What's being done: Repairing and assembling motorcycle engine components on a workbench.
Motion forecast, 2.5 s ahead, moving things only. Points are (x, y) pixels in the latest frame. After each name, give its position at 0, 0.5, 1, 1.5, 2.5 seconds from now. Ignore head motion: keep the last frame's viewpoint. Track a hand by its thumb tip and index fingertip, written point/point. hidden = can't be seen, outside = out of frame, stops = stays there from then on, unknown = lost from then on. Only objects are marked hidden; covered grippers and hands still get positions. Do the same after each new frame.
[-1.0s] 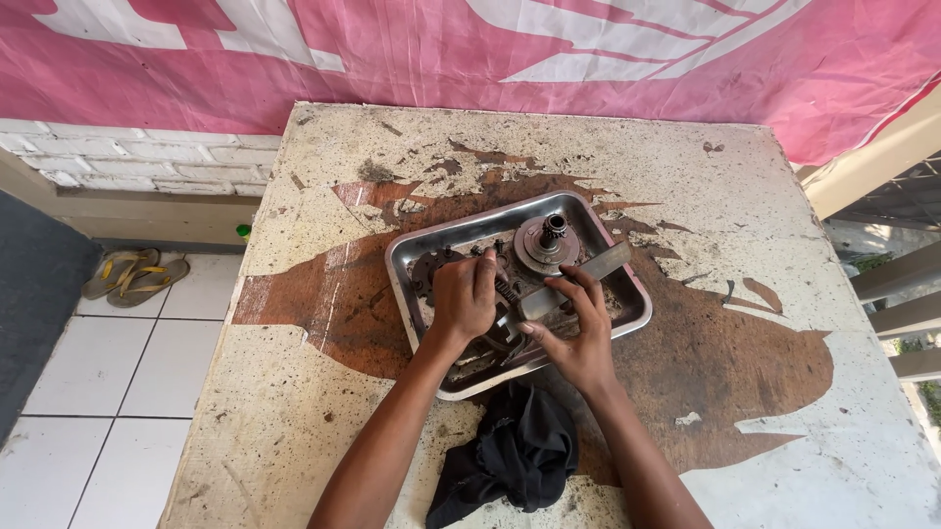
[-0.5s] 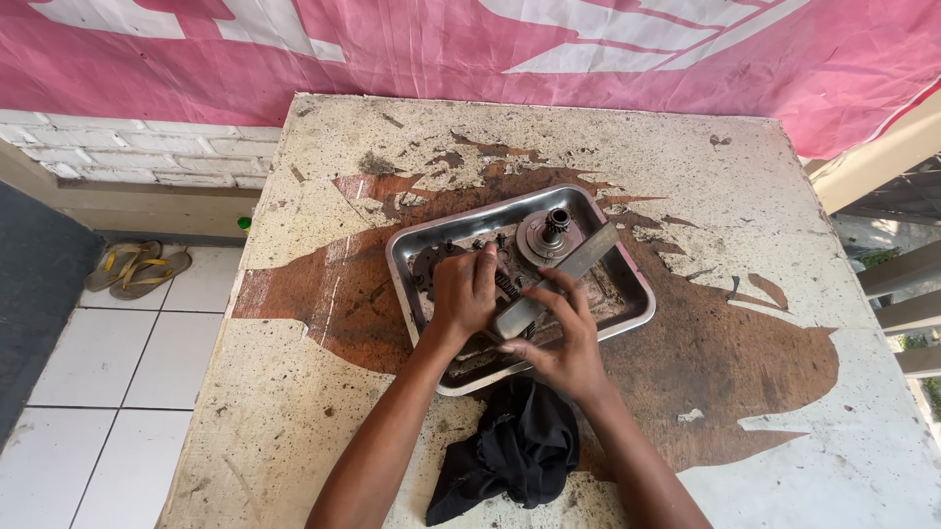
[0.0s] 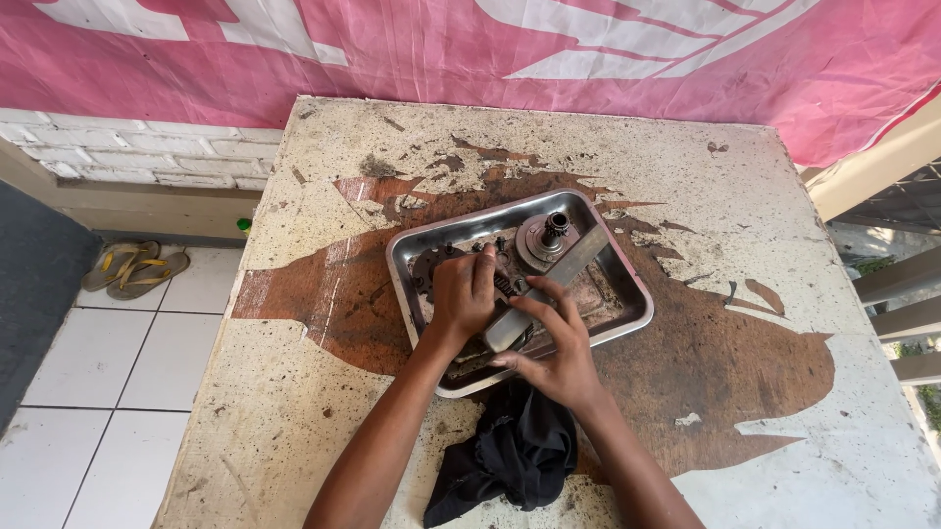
flat metal file: (547, 288) (566, 280) (577, 280) (582, 280) (546, 299)
right hand: (490, 356)/(510, 297) (505, 337)/(526, 281) (517, 327)/(539, 278) (515, 323)/(541, 275) (482, 366)/(501, 308)

